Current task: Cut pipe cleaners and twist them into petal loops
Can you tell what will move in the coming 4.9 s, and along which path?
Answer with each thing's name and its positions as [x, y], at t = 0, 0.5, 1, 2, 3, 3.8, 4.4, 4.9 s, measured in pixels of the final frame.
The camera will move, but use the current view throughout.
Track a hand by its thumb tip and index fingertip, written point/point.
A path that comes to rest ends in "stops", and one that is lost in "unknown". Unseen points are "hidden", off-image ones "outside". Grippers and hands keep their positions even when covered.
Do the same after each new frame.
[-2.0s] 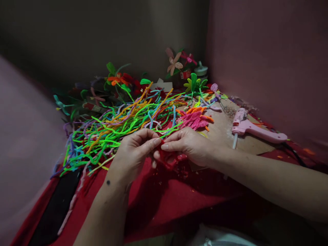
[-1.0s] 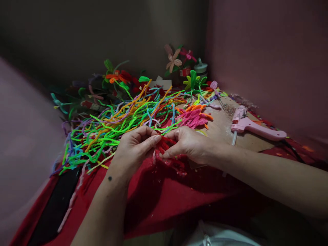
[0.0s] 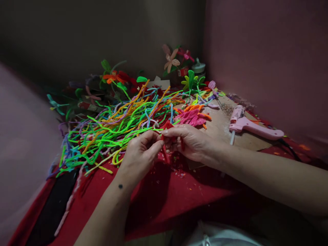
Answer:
red pipe cleaner: [166, 139] [166, 135] [165, 139] [163, 137] [164, 133] [164, 131] [166, 132] [166, 135]
left hand: [166, 142]/[165, 146] [165, 140]/[163, 149] [165, 138]/[163, 149] [165, 141]/[163, 145] [166, 146]/[164, 146] [164, 141]/[162, 141] [165, 140]/[161, 141] [175, 148]/[167, 137]
right hand: [163, 135]/[167, 137] [162, 135]/[165, 138] [164, 136]/[166, 137] [164, 143]/[162, 140] [163, 137]/[164, 135] stops

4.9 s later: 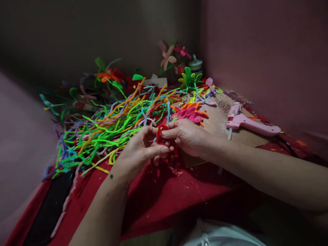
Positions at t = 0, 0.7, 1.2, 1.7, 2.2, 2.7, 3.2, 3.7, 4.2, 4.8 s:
red pipe cleaner: [161, 133] [161, 134] [164, 127] [163, 128] [163, 129] [164, 130] [155, 125] stops
left hand: [171, 147]/[162, 136] [166, 151]/[168, 143] [164, 139]/[162, 136] [161, 136]/[162, 138] [160, 135]/[162, 136] [164, 136]/[164, 137] [154, 134]/[153, 133] [159, 136]/[154, 139] [161, 136]/[156, 140] [162, 136]/[156, 140]
right hand: [158, 137]/[162, 137] [161, 138]/[163, 137] [163, 133]/[169, 131] [161, 126]/[167, 130] [160, 124]/[167, 129] [160, 123]/[167, 129] [159, 140]/[164, 144] [157, 130]/[160, 130] [159, 134]/[161, 137] [161, 134]/[162, 137]

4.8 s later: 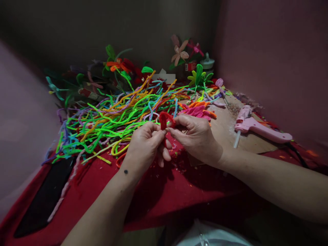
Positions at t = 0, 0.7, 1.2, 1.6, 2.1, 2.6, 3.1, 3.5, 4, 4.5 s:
red pipe cleaner: [166, 120] [165, 120] [166, 119] [167, 119] [167, 119] [166, 120] [164, 123] [162, 127] stops
left hand: [171, 131]/[164, 134] [169, 131]/[162, 130] [170, 130]/[162, 130] [173, 130]/[165, 131] [173, 131]/[165, 128] [169, 129]/[166, 130] [167, 140]/[165, 142] [166, 144]/[167, 149] [168, 128]/[167, 126] [165, 131]/[166, 124]
right hand: [170, 128]/[170, 132] [170, 126]/[170, 132] [169, 127]/[171, 134] [169, 127]/[168, 132] [167, 125]/[169, 128] [164, 131]/[167, 126] [167, 132]/[170, 128] [169, 133]/[169, 128] [167, 134]/[168, 131] [165, 134]/[167, 138]

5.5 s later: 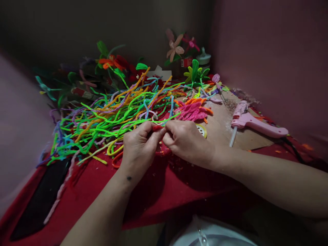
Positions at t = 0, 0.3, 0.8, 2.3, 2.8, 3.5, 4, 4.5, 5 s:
red pipe cleaner: [157, 128] [155, 127] [159, 123] [159, 124] [164, 118] [171, 120] [171, 120] [168, 126] [165, 122]
left hand: [165, 131]/[163, 135] [163, 130]/[159, 131] [159, 126]/[156, 125] [162, 125]/[160, 124] [167, 134]/[168, 133] [165, 137]/[167, 139] [166, 130]/[158, 125] [168, 132]/[164, 138] [166, 129]/[162, 136]
right hand: [167, 133]/[167, 137] [161, 137]/[162, 141] [158, 132]/[166, 135] [161, 132]/[165, 134] [163, 120]/[169, 125] [160, 122]/[168, 127] [161, 122]/[168, 125] [165, 113]/[168, 124] [164, 117]/[168, 118]

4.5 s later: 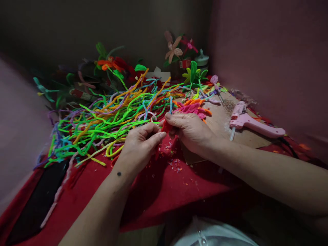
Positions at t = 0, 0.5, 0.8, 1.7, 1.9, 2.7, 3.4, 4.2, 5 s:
red pipe cleaner: [167, 126] [163, 122] [163, 122] [163, 125] [163, 125] [164, 130] [162, 130] [160, 127] [158, 123]
left hand: [167, 133]/[163, 139] [165, 130]/[161, 136] [164, 130]/[161, 137] [163, 135]/[162, 138] [164, 136]/[165, 139] [169, 137]/[167, 139] [166, 137]/[164, 141] [162, 133]/[162, 140] [157, 128]/[158, 134]
right hand: [164, 114]/[166, 125] [163, 117]/[166, 119] [161, 118]/[161, 115] [156, 130]/[159, 132] [155, 131]/[163, 132] [161, 118]/[164, 125] [160, 119]/[165, 127] [159, 123]/[161, 124] [156, 125]/[159, 130]

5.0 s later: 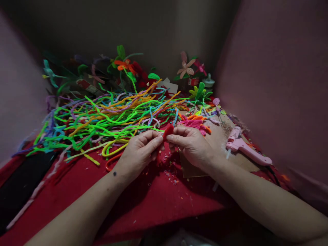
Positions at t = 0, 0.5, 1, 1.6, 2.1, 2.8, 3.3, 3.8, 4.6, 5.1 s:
red pipe cleaner: [168, 133] [170, 132] [168, 138] [169, 138] [170, 137] [171, 134] [172, 133] [165, 139] [163, 142] [162, 144]
left hand: [166, 138]/[164, 143] [167, 140]/[164, 140] [163, 144]/[162, 147] [165, 143]/[167, 149] [165, 149]/[162, 152] [170, 147]/[171, 156] [174, 147]/[171, 158] [166, 142]/[163, 143] [165, 147]/[166, 142] [164, 143]/[165, 137]
right hand: [167, 136]/[167, 140] [168, 135]/[171, 139] [163, 140]/[167, 145] [166, 139]/[167, 143] [164, 141]/[174, 146] [164, 139]/[170, 146] [169, 136]/[170, 139] [162, 145]/[167, 147] [161, 150]/[163, 149] [162, 153]/[165, 153]

